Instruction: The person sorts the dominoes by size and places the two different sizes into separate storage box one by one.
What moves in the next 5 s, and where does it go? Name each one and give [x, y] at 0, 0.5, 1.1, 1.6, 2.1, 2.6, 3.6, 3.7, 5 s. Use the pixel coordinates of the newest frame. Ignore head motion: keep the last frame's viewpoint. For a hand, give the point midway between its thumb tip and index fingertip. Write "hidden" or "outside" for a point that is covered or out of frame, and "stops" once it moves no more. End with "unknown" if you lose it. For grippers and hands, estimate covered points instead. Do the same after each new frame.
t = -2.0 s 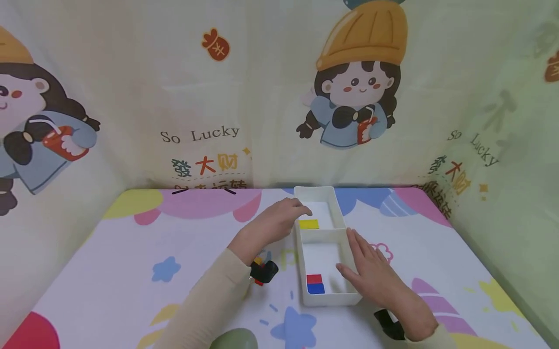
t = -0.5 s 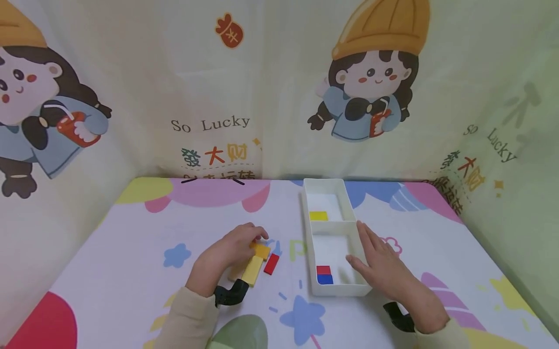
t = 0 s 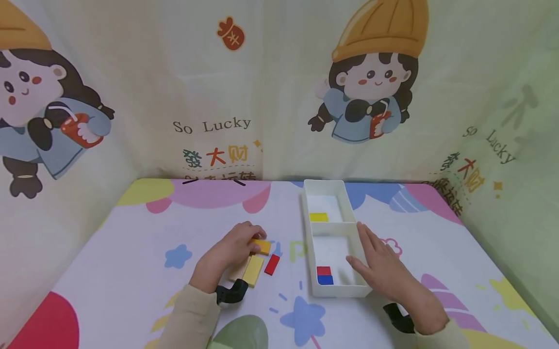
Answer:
orange domino: [261, 246] [263, 239] [263, 239] [264, 238] [274, 228] [303, 207] [336, 205] [336, 204] hidden
left hand: [262, 247] [265, 242] [265, 243] [267, 243] [277, 230] [305, 210] [336, 209] [335, 208] [327, 210]

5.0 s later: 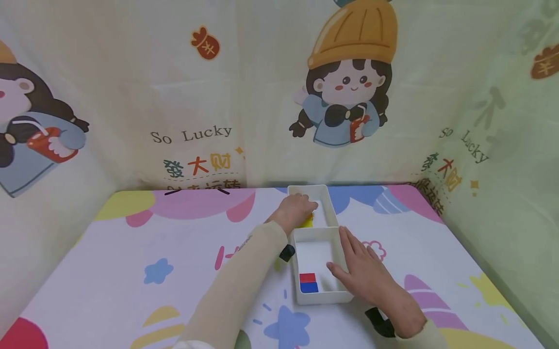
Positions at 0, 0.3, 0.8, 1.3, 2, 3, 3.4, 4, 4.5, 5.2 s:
small red domino: [253, 274] [253, 274] [253, 274] [253, 274] [257, 269] [269, 270] [269, 270] [268, 267] [271, 258] [292, 240]
left hand: [310, 215] [311, 219] [302, 215] [277, 228] [265, 276] [274, 275] [273, 275] [273, 273] [275, 261] [296, 246]

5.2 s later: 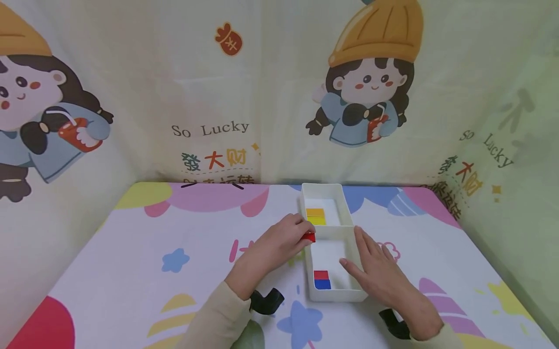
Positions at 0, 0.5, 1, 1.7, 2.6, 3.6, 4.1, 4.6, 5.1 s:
small red domino: [309, 237] [330, 236] [339, 242] [332, 255] hidden [320, 266] stops
left hand: [312, 243] [333, 242] [341, 248] [332, 259] [333, 277] [322, 257] [292, 252] [271, 252] [258, 268]

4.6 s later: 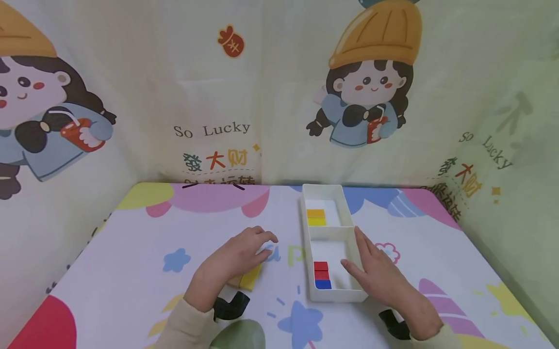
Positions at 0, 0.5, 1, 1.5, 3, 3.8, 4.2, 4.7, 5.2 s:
pale yellow domino: [251, 277] [251, 277] [251, 273] [258, 268] [273, 254] [291, 223] [310, 205] [327, 202] [326, 203]
left hand: [272, 252] [258, 268] [257, 277] [261, 270] [271, 256] [292, 226] [307, 208] [326, 204] [328, 204]

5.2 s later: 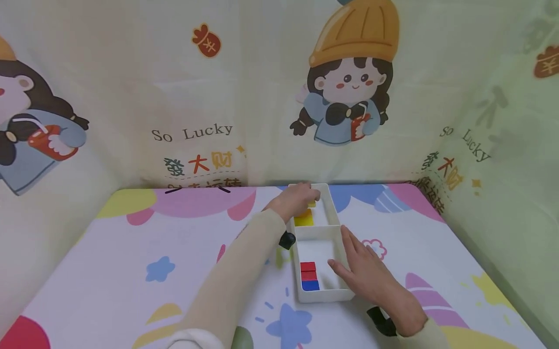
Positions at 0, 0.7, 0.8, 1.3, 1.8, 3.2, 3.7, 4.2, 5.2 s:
natural wood domino: hidden [213, 281] [213, 281] [213, 281] hidden hidden hidden hidden [250, 267]
left hand: [314, 204] [311, 207] [311, 209] [311, 204] [305, 198] [262, 241] [248, 257] [234, 279] [250, 273]

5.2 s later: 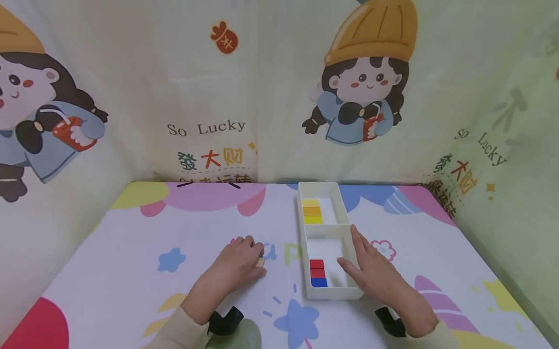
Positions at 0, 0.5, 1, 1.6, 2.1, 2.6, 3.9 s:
natural wood domino: [259, 262] [262, 262] [261, 263] [261, 264] [261, 264] [261, 263] [276, 235]
left hand: [259, 268] [260, 268] [261, 268] [261, 268] [259, 269] [261, 266] [279, 237]

